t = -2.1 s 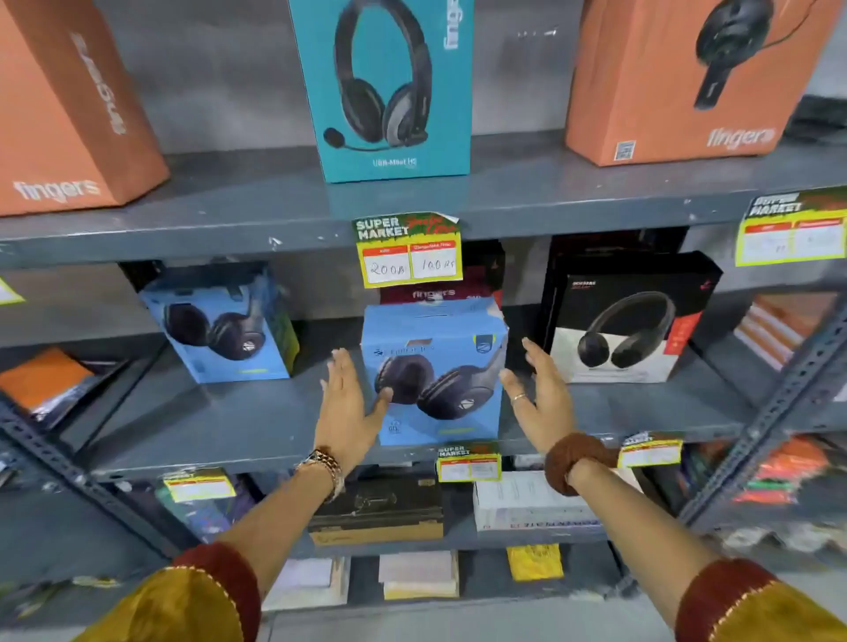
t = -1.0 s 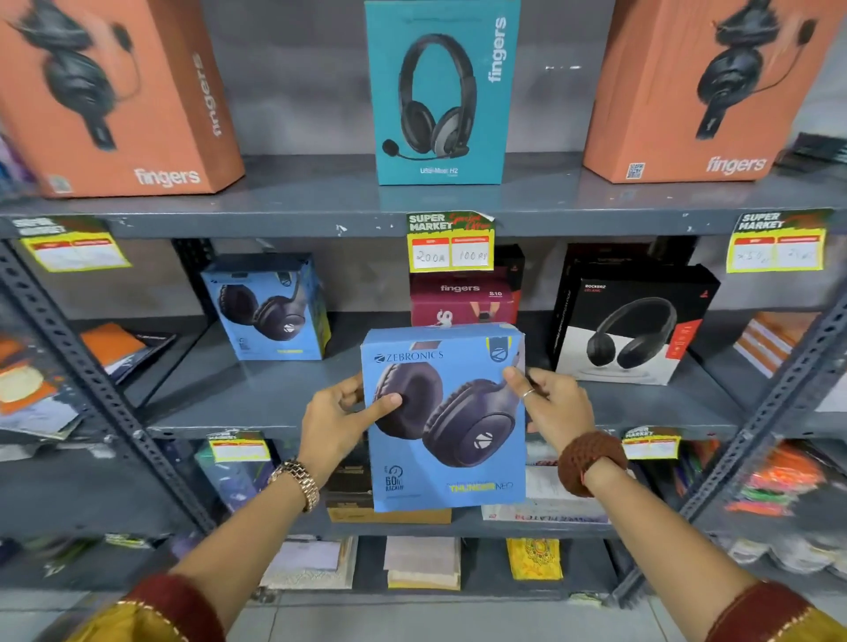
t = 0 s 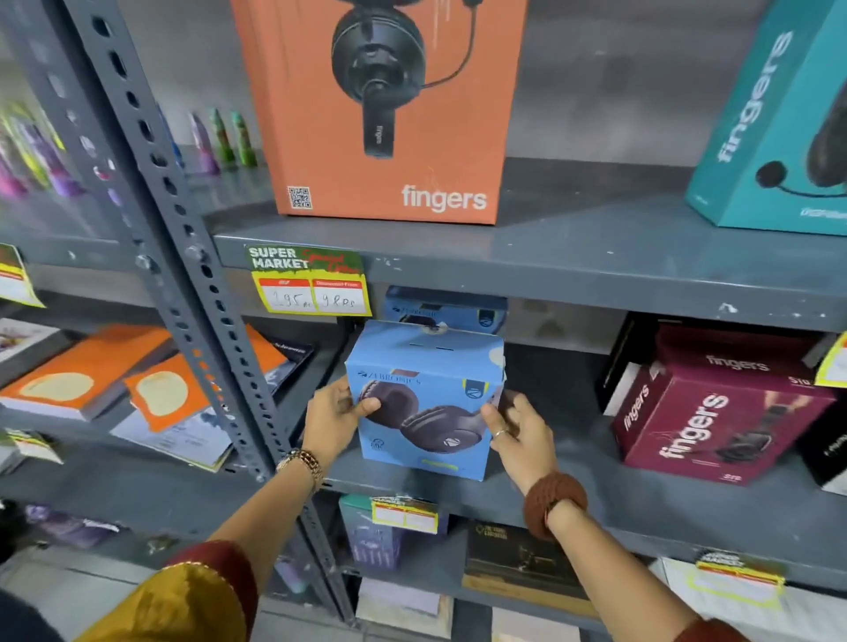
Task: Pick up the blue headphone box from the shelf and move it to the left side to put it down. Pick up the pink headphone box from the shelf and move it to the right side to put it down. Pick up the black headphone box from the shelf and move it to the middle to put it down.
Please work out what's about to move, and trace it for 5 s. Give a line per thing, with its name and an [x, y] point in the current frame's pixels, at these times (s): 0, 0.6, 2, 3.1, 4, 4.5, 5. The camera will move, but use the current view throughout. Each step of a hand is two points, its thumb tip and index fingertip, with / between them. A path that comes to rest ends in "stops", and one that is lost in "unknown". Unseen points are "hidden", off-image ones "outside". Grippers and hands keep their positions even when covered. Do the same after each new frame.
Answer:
blue Zebronics headphone box: [425, 401] [403, 401] stops
pink Fingers headphone box: [721, 413] [721, 413] [757, 520] [572, 416] [543, 418] stops
black and white Rockerz headphone box: [827, 453] [827, 453] [827, 453] [827, 453] [827, 453] [846, 429] outside
left hand: [374, 404]/[373, 384] [429, 490]/[416, 470] [705, 489]/[680, 465] [538, 487]/[516, 413] outside/[817, 472] outside outside
right hand: [486, 408]/[488, 399] [632, 468]/[624, 455] outside [649, 422]/[634, 409] outside outside outside

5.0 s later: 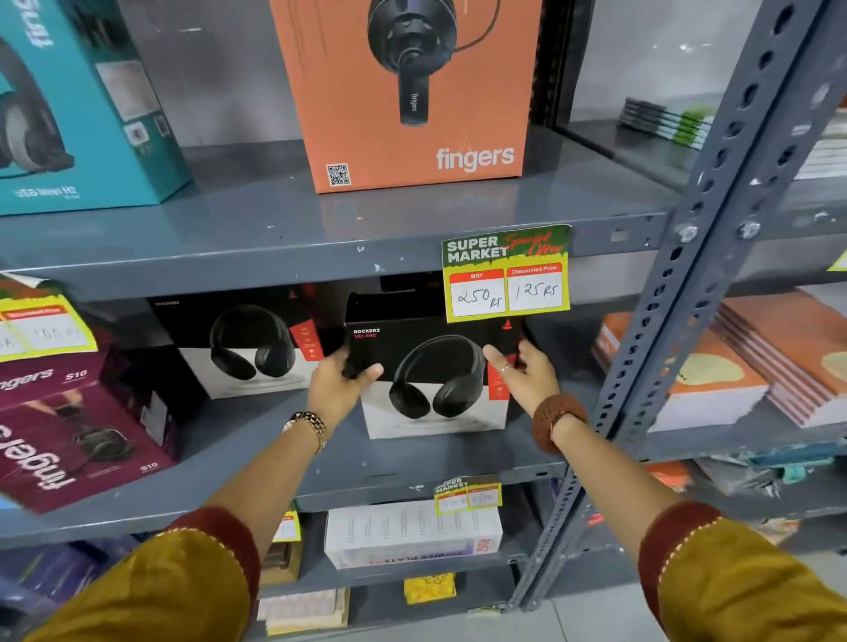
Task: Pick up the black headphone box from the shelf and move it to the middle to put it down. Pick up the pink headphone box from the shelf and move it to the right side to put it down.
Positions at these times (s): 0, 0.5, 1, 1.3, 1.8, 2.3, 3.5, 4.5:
pink Fingers headphone box: [73, 430] [73, 430] [73, 430] [73, 430] [73, 430] [79, 421] [259, 506] [448, 378]
black and white Rockerz headphone box: [433, 371] [455, 478] [327, 466] [237, 406] [212, 401] [216, 394] stops
left hand: [380, 373]/[366, 349] [375, 455]/[362, 433] [246, 452]/[245, 428] [182, 420]/[178, 386] [142, 437]/[143, 405] outside [25, 622]/[146, 542] [401, 374]/[392, 361]
right hand: [486, 350]/[498, 347] [528, 431]/[532, 438] [388, 416]/[410, 426] [303, 385]/[321, 373] [292, 395]/[317, 388] [88, 472]/[132, 430] [302, 498]/[285, 529] [526, 345]/[514, 348]

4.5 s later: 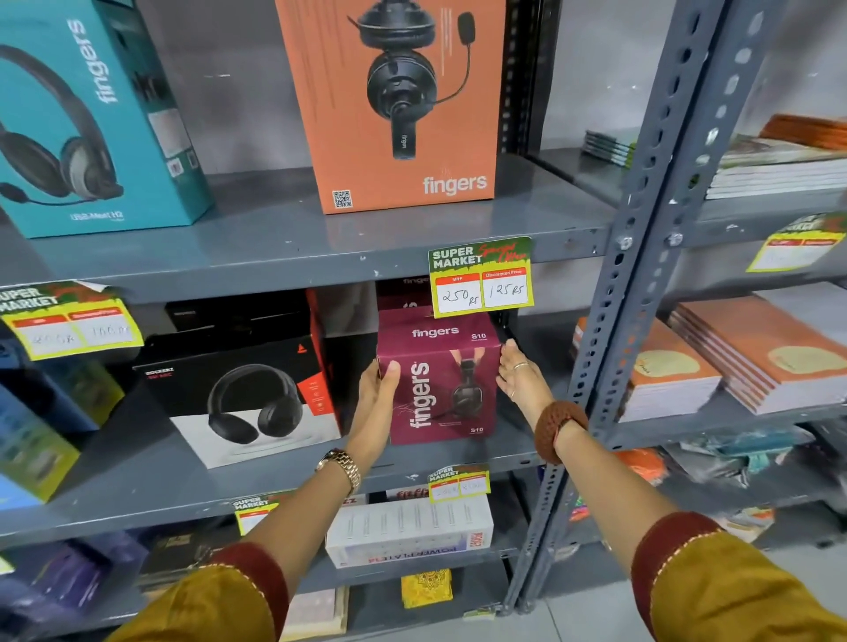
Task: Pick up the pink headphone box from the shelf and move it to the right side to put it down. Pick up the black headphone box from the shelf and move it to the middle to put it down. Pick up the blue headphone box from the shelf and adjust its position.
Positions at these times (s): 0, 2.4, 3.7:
blue Zebronics headphone box: [29, 457] [29, 457] [39, 431]
pink Fingers headphone box: [439, 377] [476, 371] [476, 371]
black and white Rockerz headphone box: [245, 397] [188, 408] [112, 418]
left hand: [397, 367]/[388, 358] [92, 401]/[144, 390] outside
right hand: [505, 342]/[496, 346] [304, 376]/[318, 374] outside

